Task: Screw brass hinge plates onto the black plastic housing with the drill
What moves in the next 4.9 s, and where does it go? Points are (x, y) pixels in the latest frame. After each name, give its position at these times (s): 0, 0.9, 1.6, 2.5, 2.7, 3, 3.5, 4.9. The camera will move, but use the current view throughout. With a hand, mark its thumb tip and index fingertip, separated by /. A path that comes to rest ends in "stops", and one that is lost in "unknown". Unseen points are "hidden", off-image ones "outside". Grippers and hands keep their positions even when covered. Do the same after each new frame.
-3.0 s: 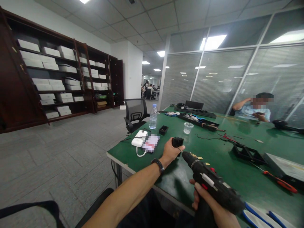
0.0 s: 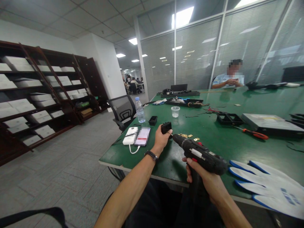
right hand: (188, 159)/(185, 165) (187, 161)/(188, 176) (188, 159)/(184, 162) (188, 159)/(185, 165) (188, 159)/(184, 163) (187, 160)/(184, 162) (187, 161)/(187, 172) (186, 161)/(188, 176)

